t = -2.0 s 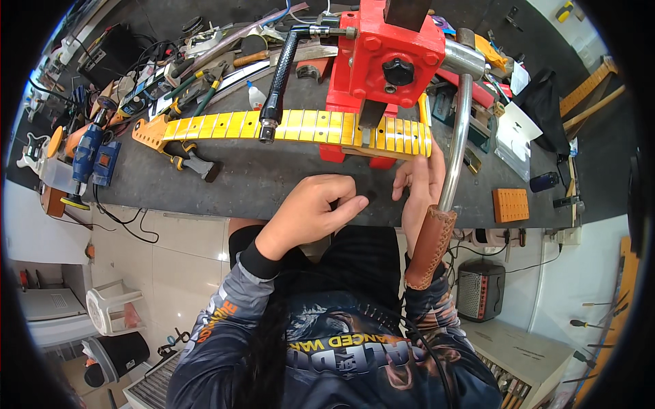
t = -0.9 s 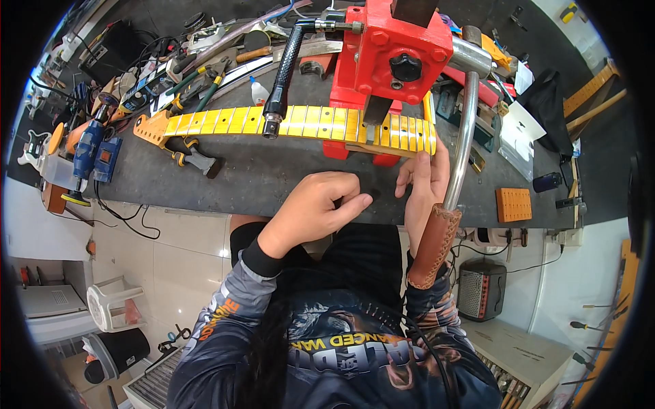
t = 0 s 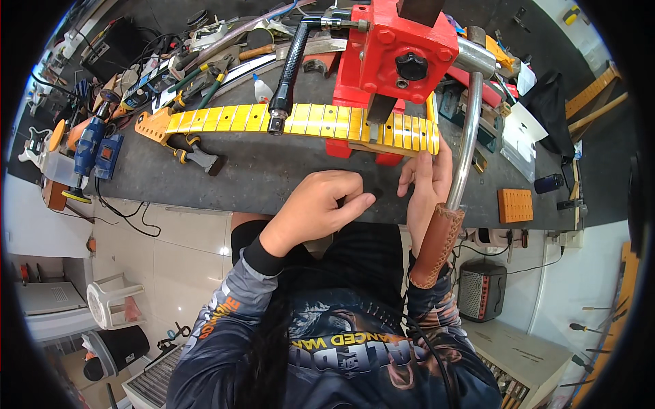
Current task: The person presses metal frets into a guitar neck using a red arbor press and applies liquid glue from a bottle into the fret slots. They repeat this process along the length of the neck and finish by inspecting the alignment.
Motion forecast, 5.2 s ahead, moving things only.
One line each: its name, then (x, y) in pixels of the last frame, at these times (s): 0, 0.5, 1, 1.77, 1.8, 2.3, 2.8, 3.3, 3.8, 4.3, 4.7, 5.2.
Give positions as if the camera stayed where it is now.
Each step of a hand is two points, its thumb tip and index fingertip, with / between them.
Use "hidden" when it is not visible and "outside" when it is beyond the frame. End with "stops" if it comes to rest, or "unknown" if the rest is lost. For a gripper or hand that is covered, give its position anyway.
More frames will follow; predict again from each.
steel press lever with leather grip: (456, 189) (456, 189) (456, 189) (456, 189) (456, 189) (456, 189) (456, 189) (456, 189) (456, 189) (459, 182) (465, 163) (467, 160)
black-handled ratchet wrench: (289, 75) (289, 75) (289, 75) (289, 75) (289, 75) (289, 75) (289, 75) (289, 75) (289, 75) (300, 88) (284, 88) (275, 101)
left hand: (371, 200)/(343, 202) (373, 200)/(350, 202) (377, 208)/(354, 207) (381, 222)/(363, 218) (381, 223)/(363, 218) (383, 224)/(366, 220) (382, 224)/(366, 219) (383, 224)/(366, 220) (359, 215)/(341, 210) (313, 135)/(305, 59) (300, 151)/(305, 54) (284, 170)/(293, 66)
right hand: (431, 148)/(425, 130) (435, 150)/(431, 131) (437, 149)/(437, 131) (443, 161)/(443, 142) (444, 161)/(442, 141) (446, 161)/(444, 139) (444, 160)/(441, 143) (442, 160)/(448, 141) (438, 153)/(445, 130) (444, 221)/(457, 170) (421, 214)/(444, 170) (414, 222)/(423, 212)

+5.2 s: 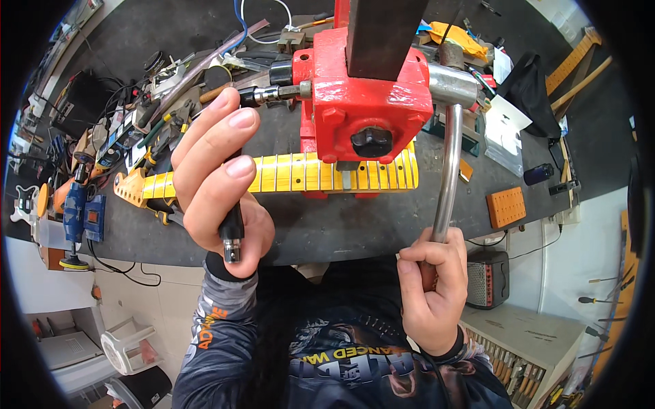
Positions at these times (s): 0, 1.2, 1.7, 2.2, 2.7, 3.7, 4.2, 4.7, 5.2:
yellow maple guitar neck: (276, 173) (276, 173) (276, 173) (276, 173) (276, 173) (276, 173) (261, 175) (263, 169) (264, 220)
steel press lever with leather grip: (447, 194) (443, 193) (445, 195) (448, 201) (442, 196) (440, 205) (547, 306) (426, 80) (433, 111)
black-handled ratchet wrench: (231, 179) (234, 169) (222, 167) (246, 47) (260, 125) stops
left hand: (252, 276)/(235, 155) (261, 254)/(247, 179) (254, 201)/(247, 123) outside/(270, 45) (214, 131)/(231, 168) (246, 202)/(257, 152) (237, 178)/(283, 152) (228, 179)/(277, 147) (202, 218)/(253, 179)
right hand: (399, 260)/(405, 253) (399, 255)/(404, 248) (400, 252)/(406, 247) (406, 249)/(409, 248) (402, 252)/(407, 250) (405, 255)/(411, 253) (544, 264)/(518, 200) (402, 47)/(387, 53) (405, 227)/(409, 203)

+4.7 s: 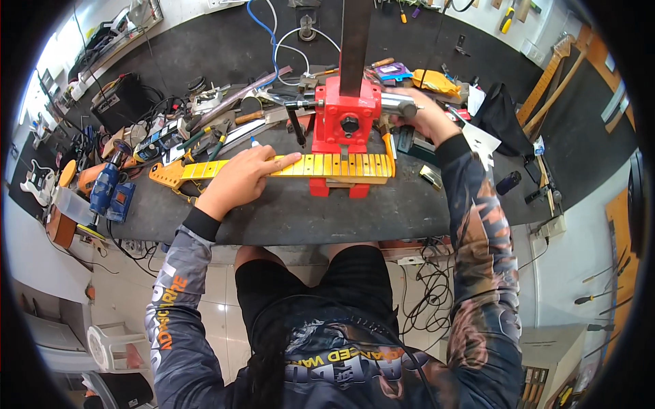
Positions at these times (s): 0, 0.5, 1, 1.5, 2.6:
yellow maple guitar neck: (287, 166) (291, 183) (289, 223) (290, 233) (272, 220)
steel press lever with leather grip: (403, 112) (390, 118) stops
left hand: (257, 175)/(297, 155) (237, 193)/(280, 168) (212, 231)/(250, 198) (214, 238)/(250, 207) (234, 232)/(261, 220)
right hand: (388, 90)/(378, 96) (386, 212)/(385, 186) (380, 239)/(387, 224) (378, 251)/(385, 233) (341, 240)/(333, 221)

